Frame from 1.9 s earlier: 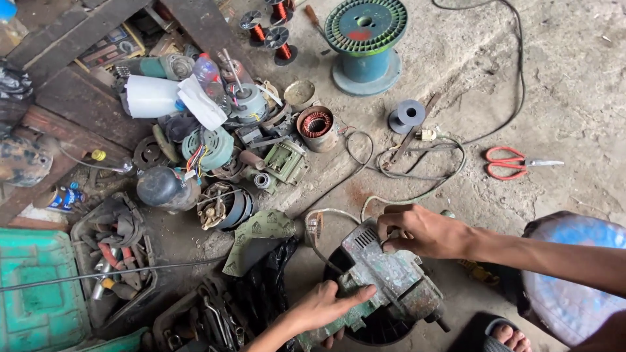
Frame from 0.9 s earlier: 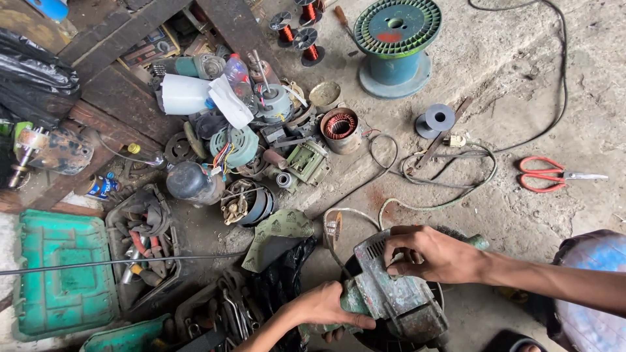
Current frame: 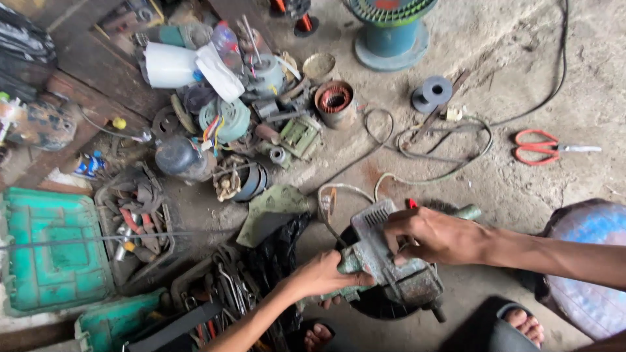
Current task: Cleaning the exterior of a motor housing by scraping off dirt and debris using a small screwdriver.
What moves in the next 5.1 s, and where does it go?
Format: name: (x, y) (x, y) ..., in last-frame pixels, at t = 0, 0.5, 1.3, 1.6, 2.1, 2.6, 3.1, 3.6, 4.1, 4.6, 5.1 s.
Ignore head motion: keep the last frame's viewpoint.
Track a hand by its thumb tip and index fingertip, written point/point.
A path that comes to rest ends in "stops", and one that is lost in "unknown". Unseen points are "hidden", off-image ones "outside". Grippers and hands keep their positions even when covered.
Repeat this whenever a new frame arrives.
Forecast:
worn grey-green electric drill (motor housing): (389, 256) (388, 240) (393, 255) (389, 252) (390, 257) (389, 257) (389, 257) (392, 262) (394, 265) (390, 257) (393, 256)
left hand: (372, 284)/(351, 288) (372, 272)/(343, 277) (374, 278)/(331, 279) (372, 276)/(332, 278) (376, 280)/(330, 287) (374, 280)/(329, 286) (373, 274)/(335, 282) (379, 284)/(344, 286) (379, 284)/(346, 283) (380, 284)/(346, 283) (382, 286)/(342, 293)
right hand: (399, 261)/(390, 240) (400, 222)/(401, 217) (388, 240)/(393, 230) (388, 248)/(394, 243) (392, 239)/(390, 231) (391, 247)/(390, 237) (394, 245)/(377, 216) (389, 260)/(391, 247) (389, 265)/(395, 252) (392, 266)/(399, 255) (404, 255)/(403, 242)

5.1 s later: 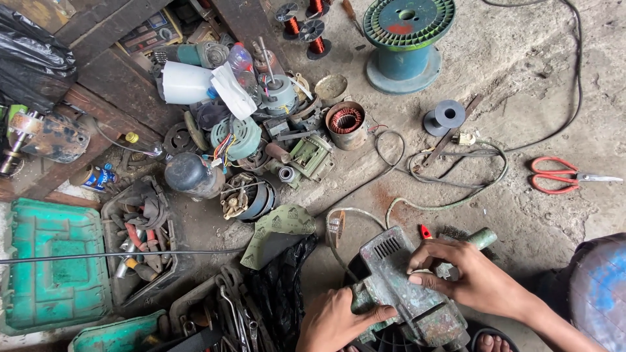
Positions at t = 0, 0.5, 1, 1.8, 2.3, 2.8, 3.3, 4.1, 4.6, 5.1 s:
worn grey-green electric drill (motor housing): (403, 285) (401, 283) (404, 285) (408, 283) (406, 284) (405, 279) (404, 277) (397, 278) (397, 276) (389, 286)
right hand: (415, 284)/(414, 271) (418, 281)/(418, 274) (428, 272)/(420, 266) (428, 277)/(423, 270) (429, 286)/(427, 276) (414, 274)/(405, 249) (403, 271)/(406, 265) (396, 273)/(404, 269) (420, 292)/(413, 286) (391, 273)/(394, 264)

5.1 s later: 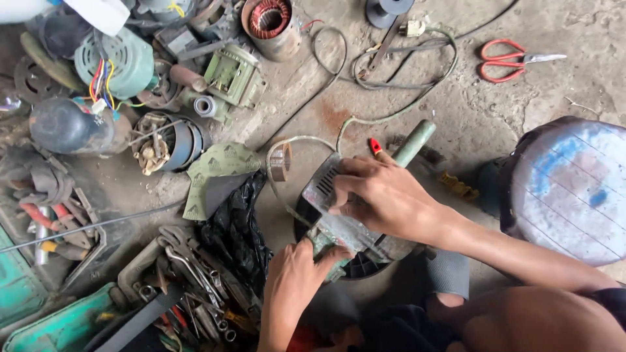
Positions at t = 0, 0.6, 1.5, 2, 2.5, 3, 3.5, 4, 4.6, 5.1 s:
worn grey-green electric drill (motor housing): (342, 221) (337, 216) (337, 213) (331, 214) (347, 213) (348, 211) (348, 210) (342, 208) (347, 212) (348, 211)
left hand: (352, 254)/(308, 268) (346, 246)/(313, 267) (344, 246)/(308, 269) (340, 251)/(300, 272) (353, 252)/(309, 268) (354, 253)/(315, 260) (345, 251)/(304, 263) (346, 250)/(299, 267) (348, 251)/(301, 266) (349, 253)/(301, 268)
right hand: (342, 214)/(346, 204) (346, 210)/(356, 202) (343, 213)/(354, 201) (368, 238)/(370, 219) (356, 212)/(371, 197) (394, 223)/(391, 217) (350, 183)/(367, 171) (375, 209)/(389, 199) (350, 188)/(368, 180) (384, 218)/(393, 211)

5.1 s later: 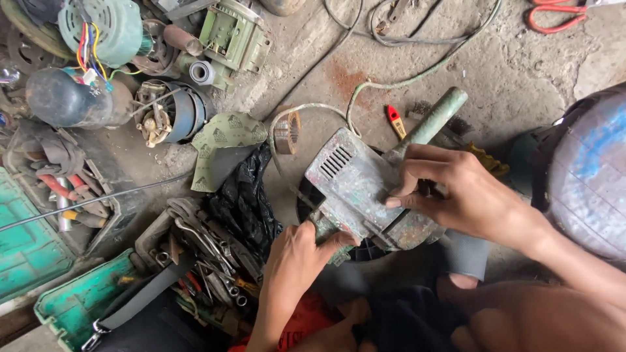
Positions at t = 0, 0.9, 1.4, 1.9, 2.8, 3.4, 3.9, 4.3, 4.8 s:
worn grey-green electric drill (motor housing): (360, 195) (365, 185) (370, 184) (374, 188) (374, 181) (370, 181) (378, 187) stops
small folded piece of sandpaper: hidden hidden (393, 117) (419, 217) (337, 125) (366, 192) (437, 162) (436, 151) (429, 161)
left hand: (360, 240)/(311, 252) (361, 233)/(311, 245) (364, 233)/(317, 246) (369, 236)/(320, 244) (373, 250)/(319, 225) (369, 249)/(322, 214) (373, 255)/(325, 207) (376, 253)/(327, 211) (376, 252)/(327, 222)
right hand: (396, 207)/(407, 199) (347, 166)/(371, 164) (402, 118)/(409, 106) (423, 225)/(429, 216) (343, 142)/(339, 124) (378, 204)/(372, 185) (440, 174)/(449, 152) (440, 160)/(440, 141) (435, 169)/(438, 154)

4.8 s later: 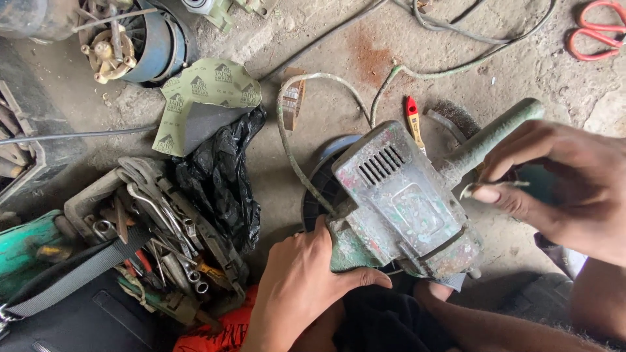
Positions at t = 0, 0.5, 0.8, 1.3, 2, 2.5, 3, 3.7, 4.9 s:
worn grey-green electric drill (motor housing): (401, 203) (391, 194) (396, 195) (396, 195) (396, 195) (396, 195) (396, 195) (391, 197) (399, 180)
small folded piece of sandpaper: (479, 187) (432, 214) (459, 193) (467, 192) (466, 191) (474, 185) (485, 187) (443, 208) (421, 219)
left hand: (391, 280)/(330, 234) (386, 270)/(325, 234) (393, 286)/(367, 194) (402, 257)/(388, 167) (412, 260)/(400, 166) (437, 274)/(425, 176) (411, 271)/(424, 202) (394, 201)/(339, 201) (394, 244)/(334, 237)
right hand: (483, 197)/(495, 182) (433, 231)/(443, 212) (456, 205)/(472, 192) (470, 196)/(486, 183) (471, 197)/(484, 182) (480, 189)/(495, 175) (489, 192)/(507, 180) (445, 225)/(457, 204) (421, 237)/(454, 225)

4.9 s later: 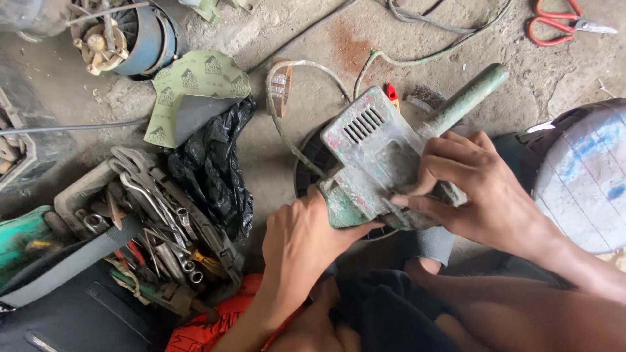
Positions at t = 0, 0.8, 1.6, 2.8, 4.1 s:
left hand: (377, 222)/(320, 221) (364, 222)/(318, 216) (366, 222)/(322, 223) stops
right hand: (401, 211)/(430, 197) (376, 181)/(413, 179) (372, 184)/(399, 173) (386, 192)/(400, 188) (402, 200)/(434, 207)

